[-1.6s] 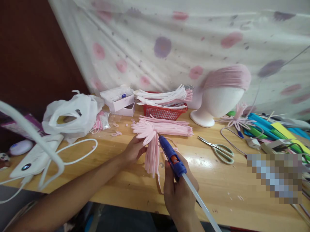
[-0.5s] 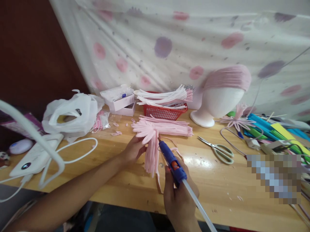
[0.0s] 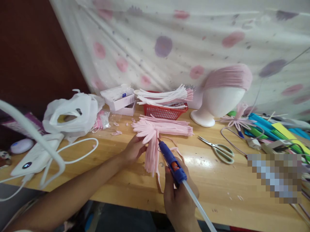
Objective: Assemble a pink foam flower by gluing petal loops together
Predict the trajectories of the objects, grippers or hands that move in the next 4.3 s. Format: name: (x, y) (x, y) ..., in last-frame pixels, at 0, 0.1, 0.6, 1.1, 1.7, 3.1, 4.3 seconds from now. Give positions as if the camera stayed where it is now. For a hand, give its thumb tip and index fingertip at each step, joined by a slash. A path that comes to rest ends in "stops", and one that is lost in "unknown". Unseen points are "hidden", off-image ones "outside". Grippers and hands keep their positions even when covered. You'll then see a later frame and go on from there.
pink looped-petal flower: (151, 136) (151, 136) (149, 134) (145, 128) (145, 128) (148, 130) (149, 131)
blue hot glue gun: (173, 164) (173, 164) (205, 158) (215, 159) (213, 161) (210, 163) (210, 163)
left hand: (154, 137)/(158, 136) (153, 137)/(158, 136) (152, 135)/(157, 135) (146, 129)/(150, 128) (146, 129)/(149, 130) (149, 133)/(149, 132) (150, 135)/(150, 134)
right hand: (167, 168)/(171, 155) (168, 169)/(172, 155) (196, 162)/(192, 168) (213, 162)/(212, 172) (212, 164)/(215, 174) (158, 138)/(155, 142) (161, 139)/(156, 142)

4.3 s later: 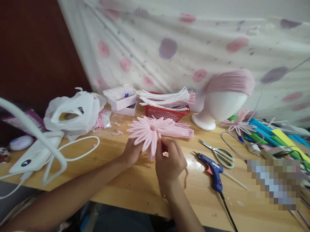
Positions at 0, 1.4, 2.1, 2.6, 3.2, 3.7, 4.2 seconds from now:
left hand: (152, 137)/(153, 136) (156, 140)/(156, 136) stops

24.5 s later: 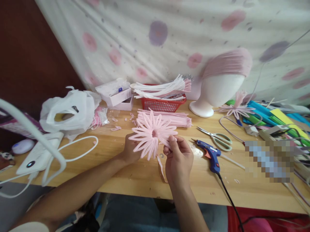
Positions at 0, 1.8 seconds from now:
right hand: (170, 136)/(171, 139) (174, 141)/(176, 139)

